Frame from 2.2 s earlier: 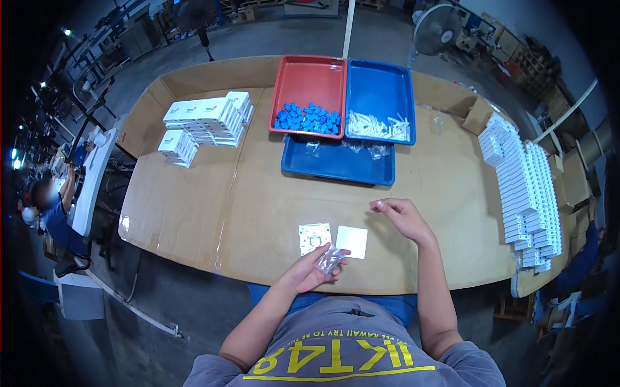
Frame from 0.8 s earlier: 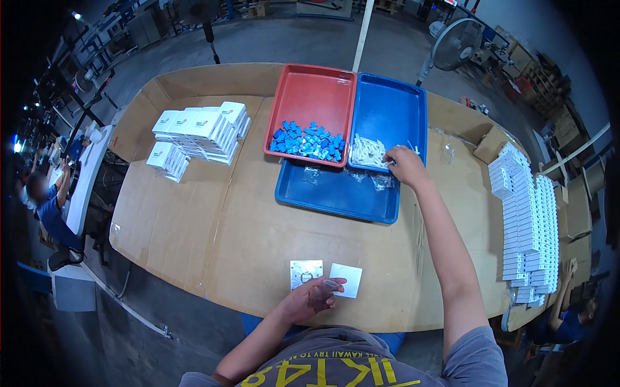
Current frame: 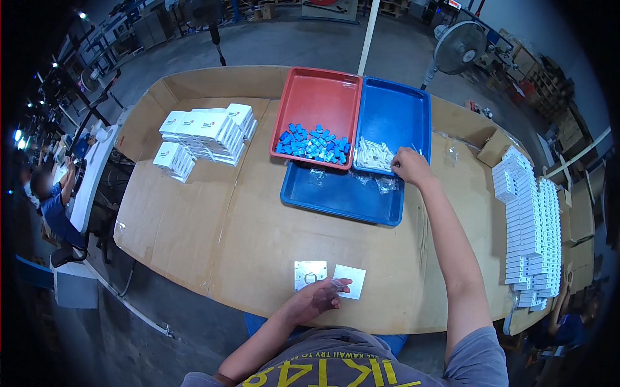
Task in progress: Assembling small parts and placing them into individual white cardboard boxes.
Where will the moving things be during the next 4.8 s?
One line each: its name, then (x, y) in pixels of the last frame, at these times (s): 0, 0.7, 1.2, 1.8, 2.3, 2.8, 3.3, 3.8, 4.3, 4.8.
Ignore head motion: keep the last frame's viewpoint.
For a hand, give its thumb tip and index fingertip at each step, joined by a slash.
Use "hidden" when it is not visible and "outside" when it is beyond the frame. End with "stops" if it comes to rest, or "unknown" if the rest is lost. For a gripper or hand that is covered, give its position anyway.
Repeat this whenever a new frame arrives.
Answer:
small clear plastic bag: (329, 291) (326, 289) (328, 292) (325, 290) (328, 288) (326, 288) (333, 279) (341, 287) stops
small metal screw: hidden hidden hidden hidden hidden hidden (368, 249) (349, 272) hidden hidden
left hand: (328, 277)/(349, 282) (321, 277)/(343, 279) (321, 279)/(345, 282) (319, 277)/(342, 279) (321, 275)/(345, 278) (318, 274)/(343, 277) (326, 264)/(348, 267) (334, 270)/(354, 275) stops
right hand: (397, 166)/(395, 166) (395, 162)/(396, 162) (406, 154)/(407, 154) (396, 164)/(395, 161) (396, 162)/(397, 160) (407, 152)/(408, 151) (371, 249)/(369, 242) (356, 272)/(354, 269) (350, 277)/(343, 278) (342, 281)/(334, 284)

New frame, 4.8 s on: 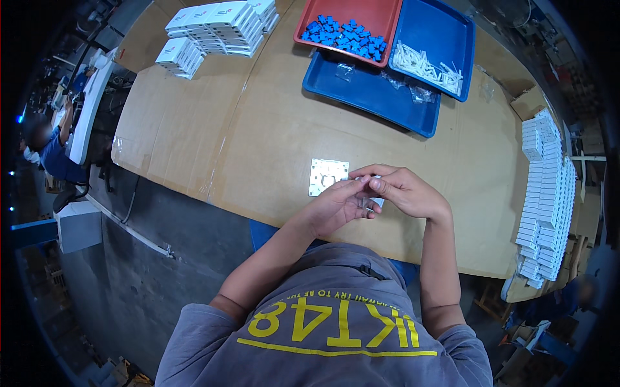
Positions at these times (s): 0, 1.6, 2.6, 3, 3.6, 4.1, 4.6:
small clear plastic bag: (363, 196) (349, 198) (348, 200) (349, 205) (358, 195) stops
white plastic wall plug: hidden hidden (432, 66) (451, 52) (384, 175) (368, 183) (362, 184)
left hand: (361, 177)/(378, 187) (344, 178)/(369, 190) (344, 183)/(367, 192) (343, 188)/(367, 197) (351, 174)/(374, 185) (358, 182)/(376, 194) (356, 182)/(371, 191)
right hand: (369, 183)/(358, 188) (420, 83)/(417, 76) (427, 64)/(428, 63) (458, 57)/(450, 53) (391, 173)/(390, 167) (377, 187)/(375, 183) (370, 192)/(363, 194)

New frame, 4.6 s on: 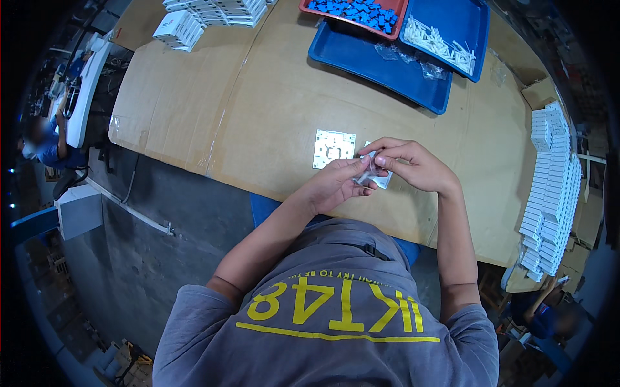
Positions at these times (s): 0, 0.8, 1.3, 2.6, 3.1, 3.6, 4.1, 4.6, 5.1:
small clear plastic bag: (367, 171) (366, 175) (367, 171) (355, 181) (357, 181) (355, 181) (362, 181) (359, 183) (363, 178)
left hand: (364, 156)/(379, 166) (363, 150)/(382, 161) (368, 152)/(384, 162) (349, 161)/(372, 174) (352, 162)/(374, 175) (351, 163)/(372, 176) (359, 162)/(380, 175) stops
right hand: (378, 166)/(371, 169) (374, 160)/(363, 169) (379, 148)/(368, 163) (441, 56)/(435, 56) (440, 54)/(432, 55) (441, 59)/(437, 56) (439, 55)/(441, 54) (438, 48)/(440, 49) (438, 48)/(439, 45)

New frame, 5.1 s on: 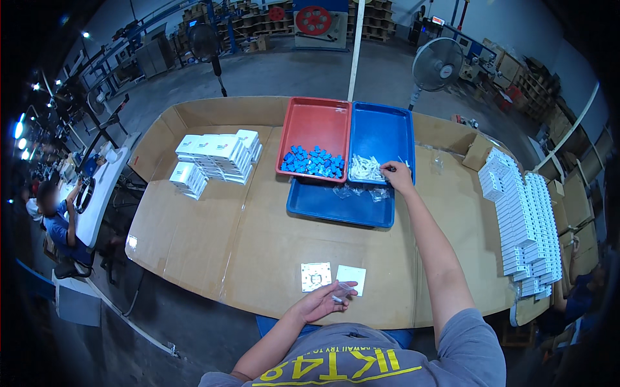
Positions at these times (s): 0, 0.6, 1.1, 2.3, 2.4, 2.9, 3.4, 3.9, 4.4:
small metal screw: hidden (388, 172) (360, 270) hidden hidden hidden hidden hidden hidden
right hand: (382, 171)/(382, 168) (395, 172)/(390, 171) (365, 267)/(363, 264) (342, 278)/(340, 286) (340, 278)/(339, 287) (341, 279)/(342, 288) (346, 268)/(340, 276) (391, 181)/(388, 175) (381, 182)/(381, 179)

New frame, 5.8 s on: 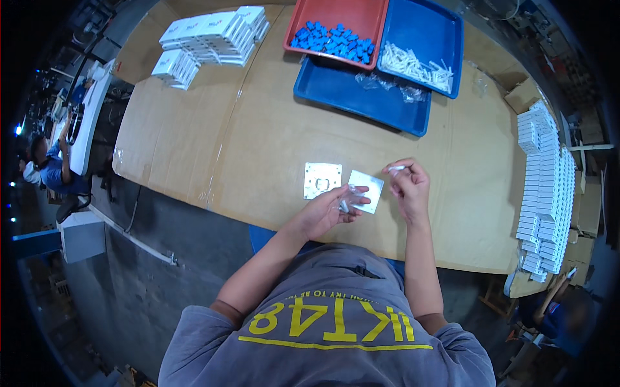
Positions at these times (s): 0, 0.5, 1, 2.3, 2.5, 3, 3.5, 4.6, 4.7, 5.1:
white plastic wall plug: (396, 168) (379, 184) (362, 191) hidden hidden hidden hidden hidden hidden hidden
small metal screw: hidden hidden hidden hidden hidden hidden hidden (382, 177) (379, 180) (363, 191)
left hand: (344, 185)/(365, 191) (353, 185)/(371, 193) (351, 187)/(368, 196) (355, 186)/(369, 194) (356, 187)/(369, 193) (343, 193)/(364, 199) (345, 190)/(365, 194) (347, 180)/(367, 188) (351, 180)/(371, 188) (354, 186)/(369, 195)
right hand: (396, 168)/(396, 165) (387, 189)/(384, 183) (372, 196)/(370, 190) (364, 188)/(357, 197) (358, 196)/(350, 199) (442, 88)/(436, 83) (432, 85)/(430, 80) (392, 176)/(391, 170) (389, 178)/(388, 173) (367, 190)/(365, 188)

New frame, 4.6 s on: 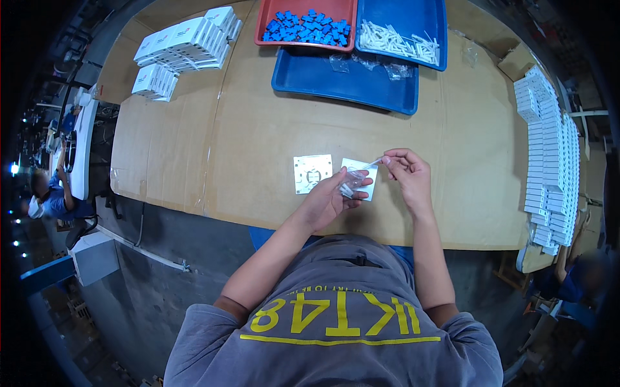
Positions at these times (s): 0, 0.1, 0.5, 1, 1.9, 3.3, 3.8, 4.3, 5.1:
small clear plastic bag: (353, 183) (356, 183) (354, 187) (355, 189) (346, 174) (340, 181) (337, 175) (342, 180) (330, 185)
small metal screw: (377, 162) (374, 165) (359, 178) hidden hidden hidden hidden hidden hidden
left hand: (340, 168)/(363, 173) (345, 168)/(367, 174) (348, 174)/(366, 181) (352, 176)/(367, 184) (338, 169)/(339, 164) (342, 178)/(342, 173) (321, 159)/(338, 164) (325, 171)/(330, 169) (320, 189)/(318, 179)
right hand: (387, 159)/(386, 153) (385, 161)/(383, 156) (362, 176)/(360, 175) (366, 186)/(365, 182) (355, 172)/(354, 165) (352, 179)/(351, 177) (355, 177)/(352, 173) (358, 188)/(351, 164) (332, 195)/(331, 177)

